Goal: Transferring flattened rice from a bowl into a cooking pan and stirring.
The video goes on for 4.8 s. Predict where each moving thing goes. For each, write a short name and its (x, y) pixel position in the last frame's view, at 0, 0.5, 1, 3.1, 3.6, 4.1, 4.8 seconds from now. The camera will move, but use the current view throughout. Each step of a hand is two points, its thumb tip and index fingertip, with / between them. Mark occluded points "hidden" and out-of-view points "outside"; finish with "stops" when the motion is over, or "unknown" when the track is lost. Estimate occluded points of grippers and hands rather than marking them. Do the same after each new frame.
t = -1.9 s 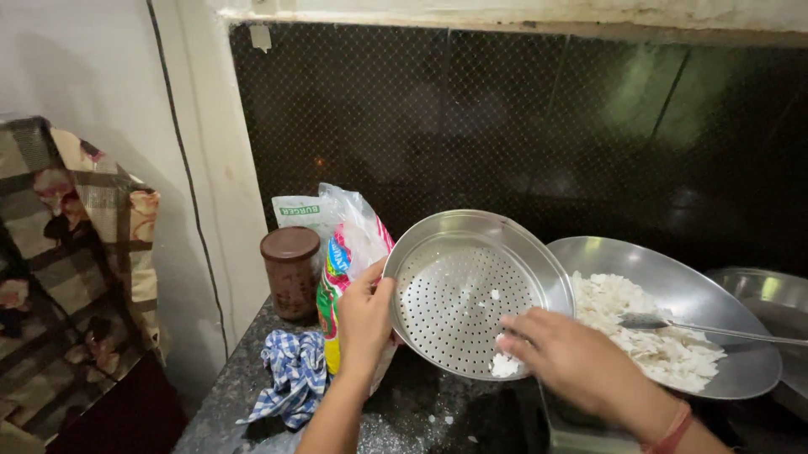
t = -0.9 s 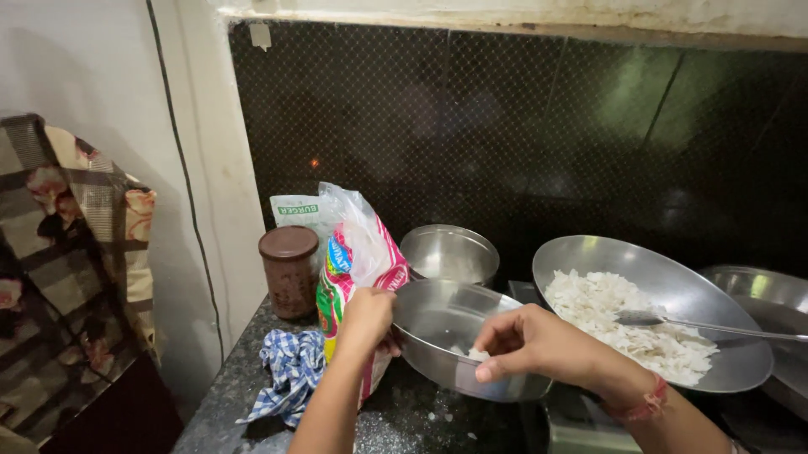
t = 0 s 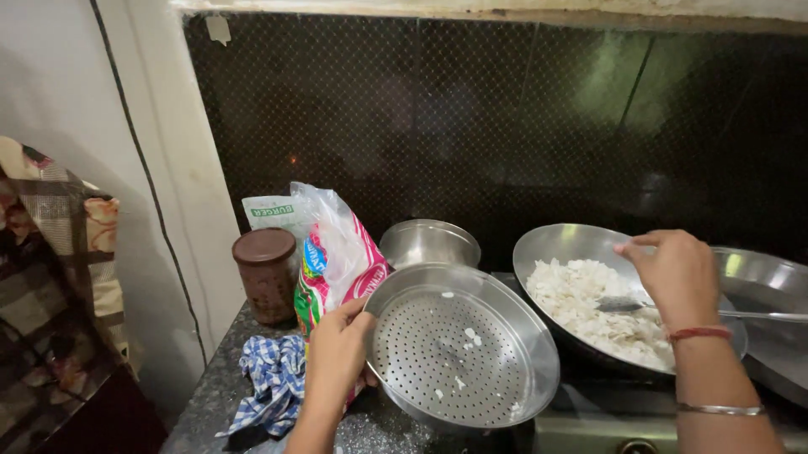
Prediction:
round perforated steel sieve: (460, 346) (452, 343) (436, 313) (412, 327) stops
left hand: (369, 317)/(380, 303) (364, 321)/(362, 301) (358, 317)/(353, 281) unknown
right hand: (613, 250)/(639, 237) (488, 333)/(469, 302) (490, 341)/(477, 326) (509, 272)/(531, 232) (415, 288)/(443, 262) (349, 311)/(393, 254) (382, 316)/(406, 259)

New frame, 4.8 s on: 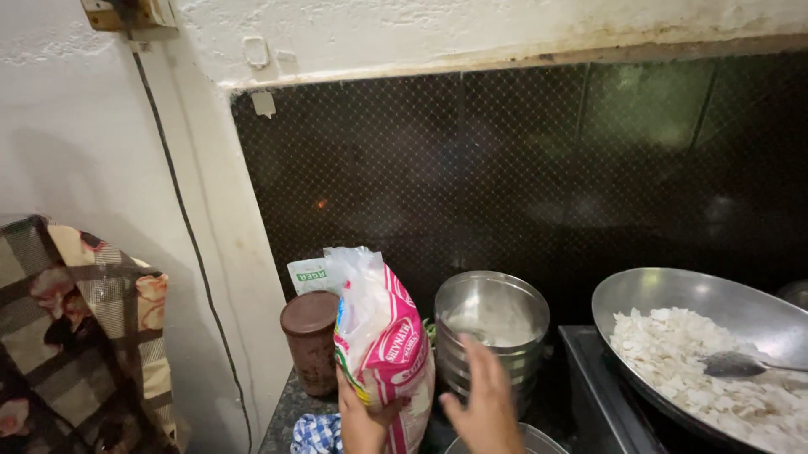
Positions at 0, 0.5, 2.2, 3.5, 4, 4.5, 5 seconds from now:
tall striped steel canister: (491, 337) (486, 340) outside (493, 450) (509, 414) (529, 396) (551, 412)
pink and white plastic food packet: (383, 353) (385, 357) (406, 379) stops
left hand: (405, 402)/(336, 363) (404, 399)/(333, 370) outside outside (424, 402)/(405, 395) (512, 394)/(420, 317) (668, 438)/(587, 336)
right hand: (445, 400)/(466, 331) (493, 374)/(497, 361) outside outside outside outside outside/(562, 429)

